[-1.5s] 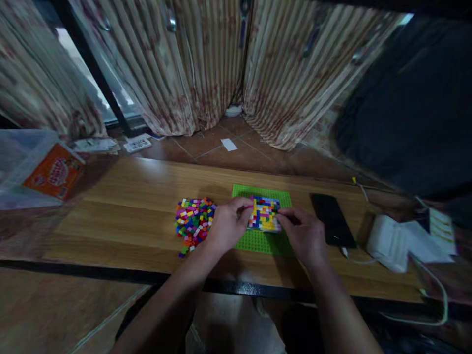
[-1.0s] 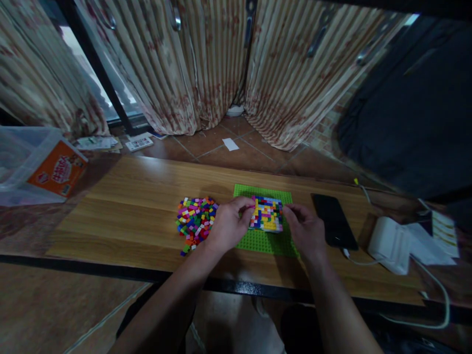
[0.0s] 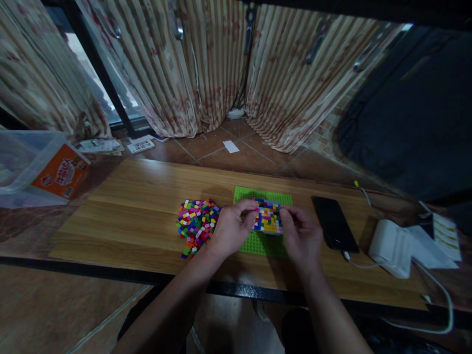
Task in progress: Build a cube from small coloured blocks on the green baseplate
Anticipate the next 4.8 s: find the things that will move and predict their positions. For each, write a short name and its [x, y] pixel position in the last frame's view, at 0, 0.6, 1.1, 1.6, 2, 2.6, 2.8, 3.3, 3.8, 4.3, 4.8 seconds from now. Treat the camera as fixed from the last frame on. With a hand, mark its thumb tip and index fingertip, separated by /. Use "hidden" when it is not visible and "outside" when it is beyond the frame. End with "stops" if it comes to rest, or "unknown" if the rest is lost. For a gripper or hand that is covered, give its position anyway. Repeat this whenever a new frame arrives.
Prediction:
small pink block: [257, 209] [265, 213] [282, 217] [281, 215] [281, 215] [280, 212] [279, 211] hidden hidden hidden hidden
left hand: [256, 212]/[262, 210] [262, 217]/[267, 211] [219, 202]/[223, 199] stops
right hand: [285, 211]/[279, 210] [272, 216]/[267, 215] [285, 219]/[283, 218] [280, 218]/[282, 216] [281, 218]/[282, 215] [279, 210]/[278, 213] [278, 211]/[278, 213] [291, 207]/[284, 214] [289, 209]/[285, 212] [290, 208]/[286, 212] [293, 208]/[288, 211]

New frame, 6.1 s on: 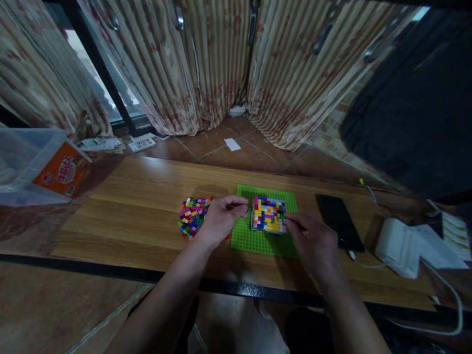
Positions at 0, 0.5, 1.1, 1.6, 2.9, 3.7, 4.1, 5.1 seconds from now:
small blue block: hidden hidden hidden hidden [262, 220] [263, 220] [284, 217] [278, 220]
left hand: [249, 208]/[250, 205] [249, 208]/[249, 205] [249, 210]/[250, 205] [250, 211]/[252, 206] [267, 218]/[265, 211] [267, 217]/[265, 213] [250, 205]/[249, 204] [250, 210]/[251, 209]
right hand: [287, 221]/[283, 219] [283, 221]/[280, 221] [283, 220]/[281, 216] [281, 217]/[283, 214] [265, 224]/[260, 219] [266, 225]/[260, 220] [289, 221]/[286, 219] [276, 222]/[280, 220]

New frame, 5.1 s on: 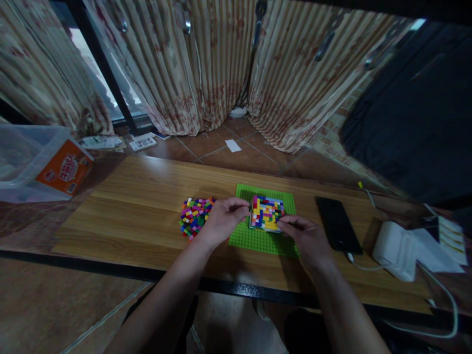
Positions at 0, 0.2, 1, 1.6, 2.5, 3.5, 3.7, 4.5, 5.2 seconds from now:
small magenta block: hidden hidden hidden hidden hidden [242, 221] [244, 220] [250, 219] [287, 217]
left hand: [250, 211]/[252, 209] [252, 213]/[254, 209] [262, 225]/[267, 219] [198, 187]/[201, 183] [201, 192]/[205, 189] [244, 217]/[245, 215] [247, 217]/[247, 215] [257, 214]/[253, 213] [255, 213]/[253, 214]
right hand: [277, 223]/[280, 221] [275, 221]/[278, 220] [282, 222]/[286, 221] [211, 259]/[206, 256] [204, 246]/[207, 244] [243, 224]/[242, 218] [245, 224]/[243, 219] [253, 220]/[249, 219] [290, 215]/[288, 214]

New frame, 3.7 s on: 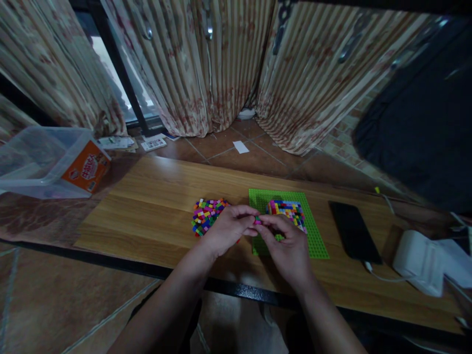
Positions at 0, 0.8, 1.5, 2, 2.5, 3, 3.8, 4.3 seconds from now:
small magenta block: [257, 222] [264, 222] [301, 221] [302, 218] [303, 218] [302, 218] hidden hidden
small green block: [257, 217] hidden hidden hidden hidden hidden [272, 223] [308, 219]
left hand: [261, 219]/[261, 217] [273, 217]/[267, 216] [269, 216]/[267, 216] [268, 217]/[266, 217] [268, 219]/[268, 219] [269, 221]/[273, 222] [276, 224]/[276, 218] [269, 221]/[272, 218]
right hand: [259, 226]/[256, 221] [267, 223]/[263, 222] [304, 219]/[302, 218] [304, 217]/[303, 217] [301, 217]/[306, 216] [303, 217]/[307, 216] [276, 227]/[271, 224] [312, 219]/[310, 219]

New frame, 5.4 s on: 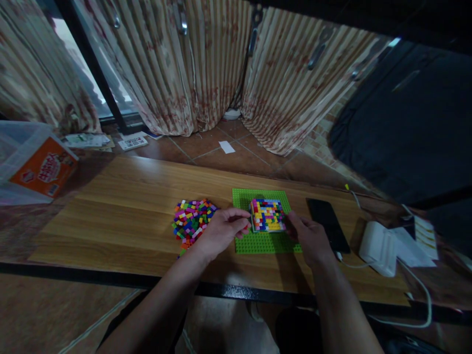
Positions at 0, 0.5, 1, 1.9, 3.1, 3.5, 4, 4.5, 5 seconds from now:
small red block: [246, 227] [246, 228] [248, 224] [252, 225] [281, 218] [284, 219] [283, 218] hidden hidden
left hand: [250, 221]/[252, 219] [249, 222]/[253, 219] [250, 218]/[253, 218] [256, 225]/[258, 221] [247, 221]/[248, 216] [246, 221]/[248, 217] [247, 222]/[248, 217] [232, 208]/[232, 205] [211, 196]/[211, 195]
right hand: [286, 212]/[283, 221] [282, 211]/[279, 219] [296, 208]/[289, 217] [257, 227]/[252, 227] [282, 220]/[282, 220] [284, 219]/[285, 217] [282, 218]/[285, 217] [288, 215]/[291, 214] [224, 244]/[221, 241]

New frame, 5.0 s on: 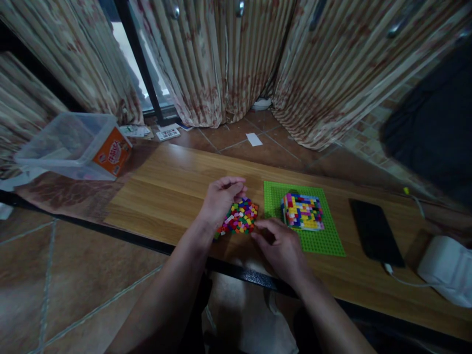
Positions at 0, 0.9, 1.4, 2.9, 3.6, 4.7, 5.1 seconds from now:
small orange block: hidden hidden [265, 219] [277, 215] stops
left hand: [247, 184]/[247, 183] [259, 197]/[261, 196] [268, 205]/[268, 208] [281, 210]/[284, 210] [279, 210]/[282, 211] stops
right hand: [256, 232]/[252, 229] [258, 229]/[251, 232] [266, 223]/[262, 224] [328, 216]/[324, 218] [323, 215]/[319, 220] [326, 220]/[324, 215] [327, 219]/[324, 221]

